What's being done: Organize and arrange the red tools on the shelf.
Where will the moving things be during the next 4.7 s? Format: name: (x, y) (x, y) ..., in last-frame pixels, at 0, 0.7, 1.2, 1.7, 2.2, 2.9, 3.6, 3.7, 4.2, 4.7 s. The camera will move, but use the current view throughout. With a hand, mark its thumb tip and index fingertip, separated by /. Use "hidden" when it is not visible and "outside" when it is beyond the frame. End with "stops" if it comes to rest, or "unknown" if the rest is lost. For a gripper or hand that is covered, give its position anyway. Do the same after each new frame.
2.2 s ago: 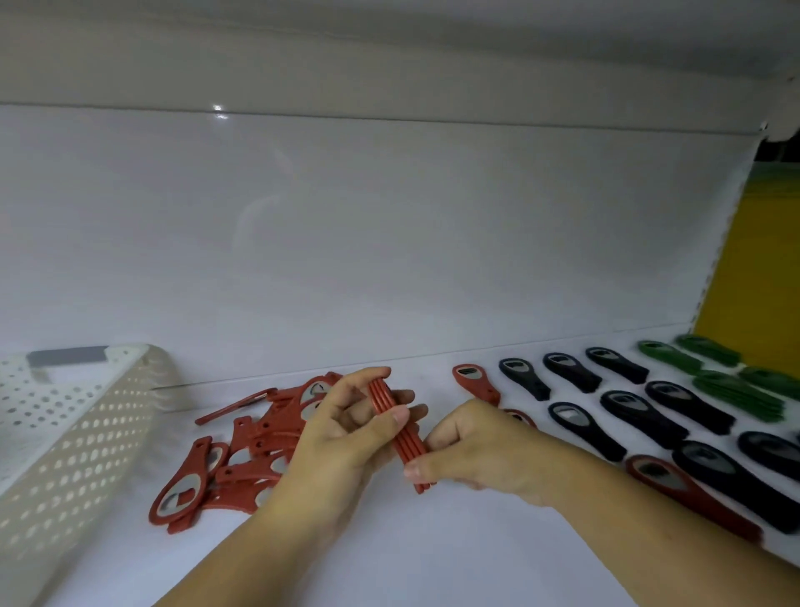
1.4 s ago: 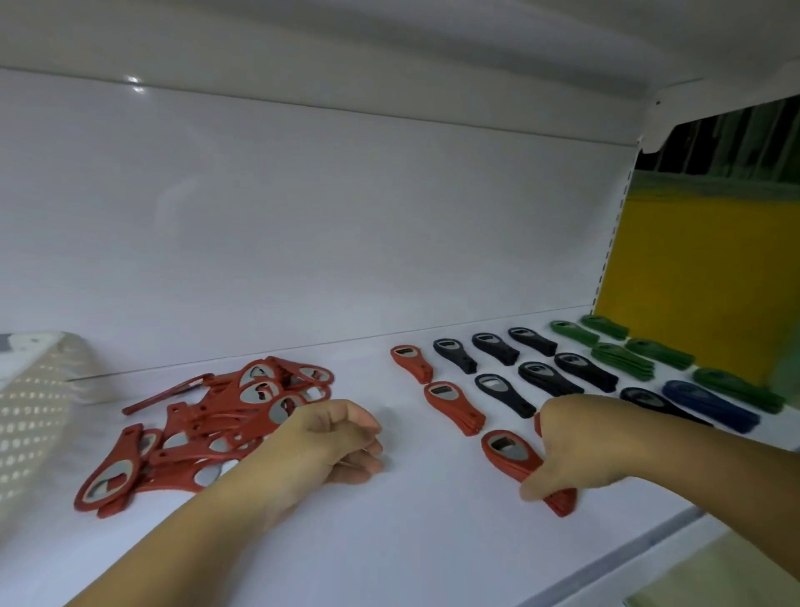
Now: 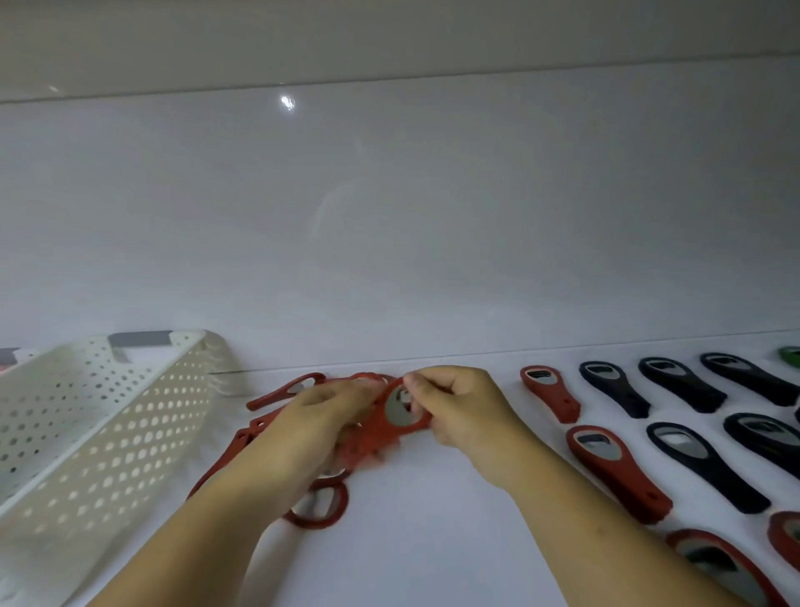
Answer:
stack of red bottle openers: (385, 421) (319, 400) (356, 427) (337, 428) (336, 428) (314, 410) (317, 416) (318, 416) (342, 429) (362, 439)
left hand: (378, 387)/(397, 397) (310, 356)/(344, 364) (386, 403)/(403, 412) (353, 406)/(373, 396) (338, 372)/(380, 398) (335, 382)/(352, 378) (328, 371)/(336, 357) (327, 368)/(339, 357) (368, 384)/(383, 379) (395, 422)/(396, 363)
right hand: (405, 376)/(401, 400) (405, 412)/(413, 435) (397, 384)/(390, 391) (419, 412)/(417, 409) (465, 351)/(451, 369) (404, 404)/(400, 412) (357, 441)/(351, 425) (362, 436)/(358, 427) (428, 355)/(419, 378) (409, 369)/(407, 378)

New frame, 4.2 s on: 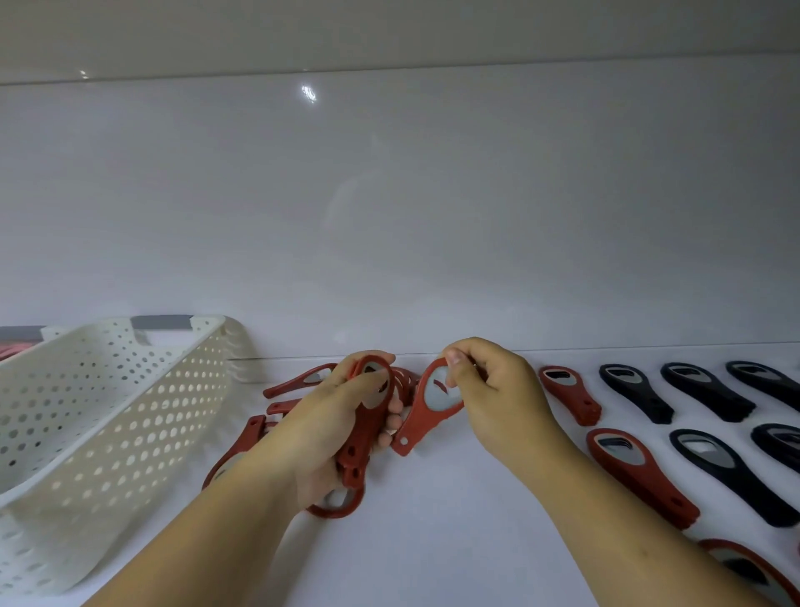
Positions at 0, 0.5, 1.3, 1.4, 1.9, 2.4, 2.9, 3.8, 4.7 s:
stack of red bottle openers: (362, 419) (382, 431) (432, 406) (433, 410) (413, 413) (467, 392) (505, 395) stops
left hand: (387, 376)/(402, 372) (413, 415)/(416, 356) (450, 436)/(458, 356) (456, 445)/(463, 365) (440, 406)/(420, 354) (315, 340)/(324, 337) (269, 372)/(278, 370) (253, 452)/(254, 489) (249, 448)/(271, 396)
right hand: (449, 349)/(440, 372) (429, 363)/(428, 372) (404, 464)/(406, 451) (404, 472)/(407, 457) (412, 443)/(430, 451) (463, 418)/(503, 418) (487, 400)/(523, 391) (341, 467)/(346, 469) (341, 475)/(336, 464)

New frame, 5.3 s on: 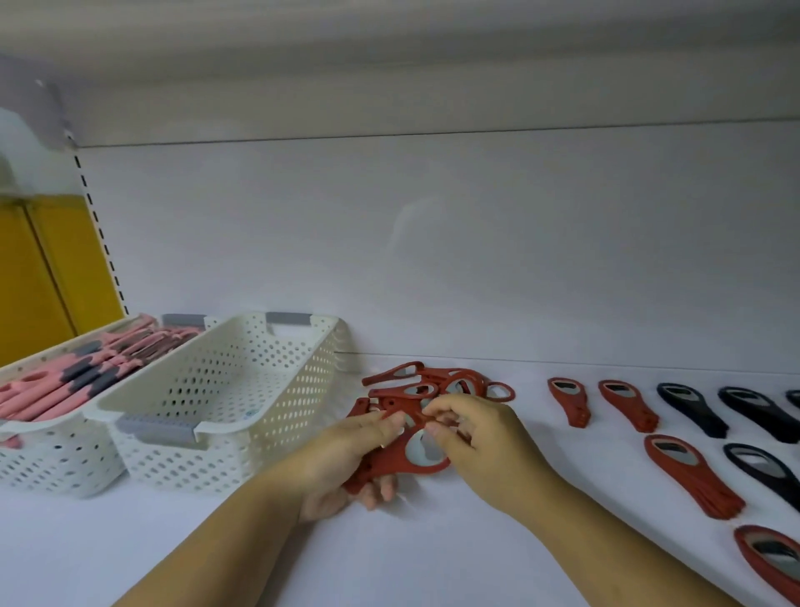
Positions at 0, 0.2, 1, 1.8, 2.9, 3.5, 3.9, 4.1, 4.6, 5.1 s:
stack of red bottle openers: (381, 453) (386, 446) (343, 413) (371, 437) (375, 440) (443, 402) (443, 402) (444, 406) (442, 412) (429, 415)
left hand: (416, 420)/(422, 438) (403, 458)/(418, 436) (355, 406)/(362, 403) (391, 447)/(401, 422) (408, 449)/(417, 388) (461, 404)/(461, 377) (460, 437)/(462, 376) (463, 449)/(468, 371) (466, 451)/(467, 382) (448, 411)/(445, 372)
right hand: (427, 422)/(415, 415) (430, 406)/(430, 386) (401, 445)/(399, 439) (461, 405)/(455, 401) (428, 397)/(418, 397) (428, 472)/(434, 458) (430, 459)/(447, 454) (426, 466)/(442, 461) (426, 471)/(448, 471) (431, 454)/(451, 467)

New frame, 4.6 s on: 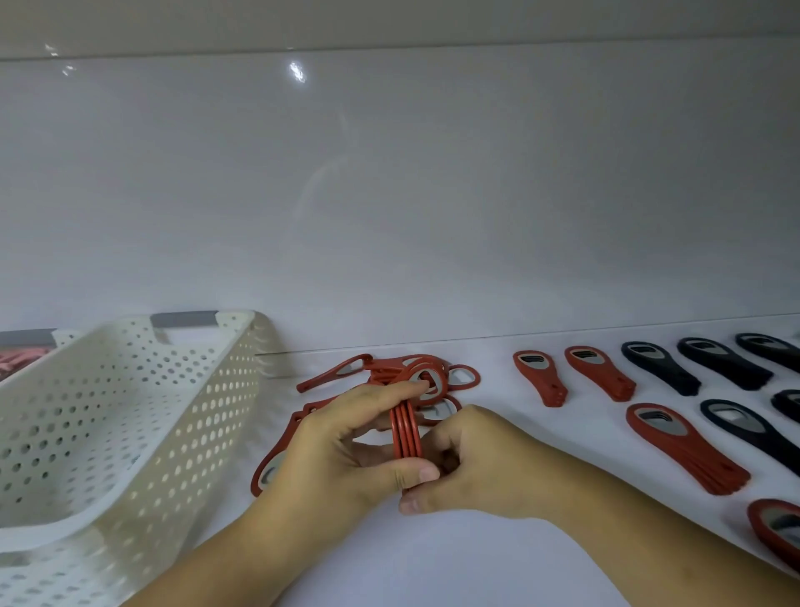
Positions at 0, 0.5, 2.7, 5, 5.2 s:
stack of red bottle openers: (408, 434) (392, 438) (621, 452) stops
stack of red bottle openers: hidden hidden (361, 389) (363, 467) (361, 474)
left hand: (446, 483)/(435, 384) (415, 429)/(403, 372) (364, 385)/(374, 362) (372, 392)/(418, 426) (357, 384)/(418, 423)
right hand: (392, 504)/(420, 498) (396, 479)/(422, 489) (383, 365)/(370, 366) (459, 335)/(459, 345) (413, 370)/(415, 375)

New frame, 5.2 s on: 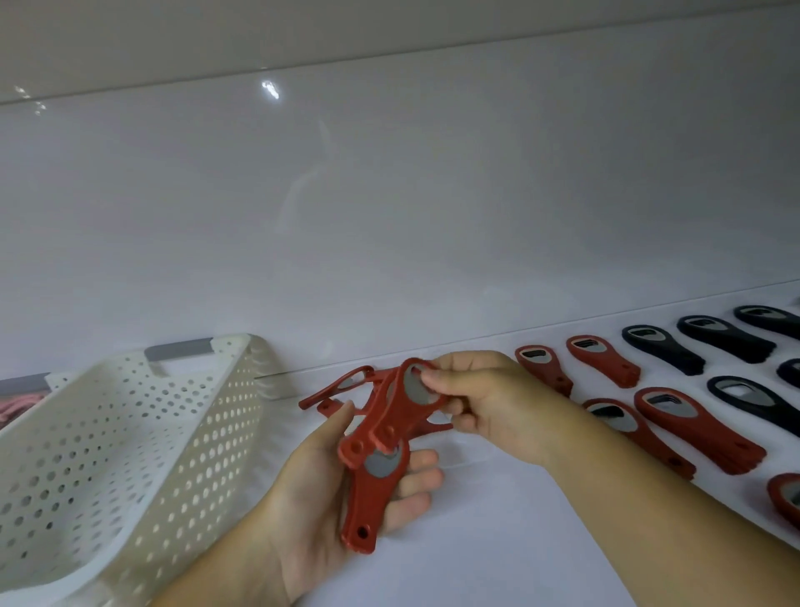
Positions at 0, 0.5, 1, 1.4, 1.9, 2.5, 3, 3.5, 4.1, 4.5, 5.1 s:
stack of red bottle openers: (372, 491) (370, 489) (380, 481) (342, 444) (395, 420) (396, 443) (415, 463) outside (711, 521) stops
left hand: (360, 399)/(425, 432) (397, 397)/(418, 427) (413, 455)/(428, 424) (361, 410)/(344, 377) (423, 449)/(416, 372) (423, 451)/(419, 387) (422, 443)/(417, 393) outside/(506, 486) (462, 492)/(481, 500) (378, 432)/(389, 419) (346, 423)/(364, 411)
right hand: (415, 379)/(418, 383) (429, 355)/(428, 364) (380, 404)/(381, 411) (359, 505)/(374, 506) (387, 480)/(402, 480) (397, 485)/(414, 487) (428, 496)/(464, 511) outside (598, 474)/(604, 450) (411, 397)/(440, 356) (421, 412)/(407, 406)

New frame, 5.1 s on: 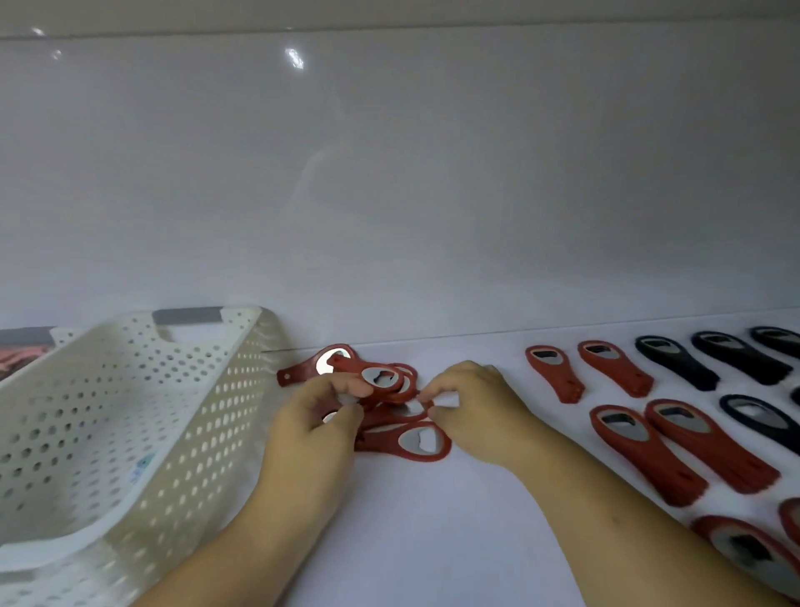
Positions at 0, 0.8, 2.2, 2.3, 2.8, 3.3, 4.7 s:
stack of red bottle openers: hidden (372, 380) (358, 416) (363, 420) (380, 432) (382, 433) (379, 445)
red bottle opener: hidden hidden (399, 374) (435, 359) hidden hidden hidden
left hand: (354, 406)/(374, 395) (350, 394)/(363, 386) (373, 415)/(390, 379) (367, 396)/(393, 389) (399, 423)/(411, 402) (404, 420)/(416, 401) (378, 410)/(376, 421)
right hand: (427, 402)/(412, 394) (404, 387)/(398, 380) (431, 361)/(419, 365) (473, 332)/(460, 344) (425, 367)/(414, 359) (427, 372)/(416, 377) (453, 332)/(436, 337)

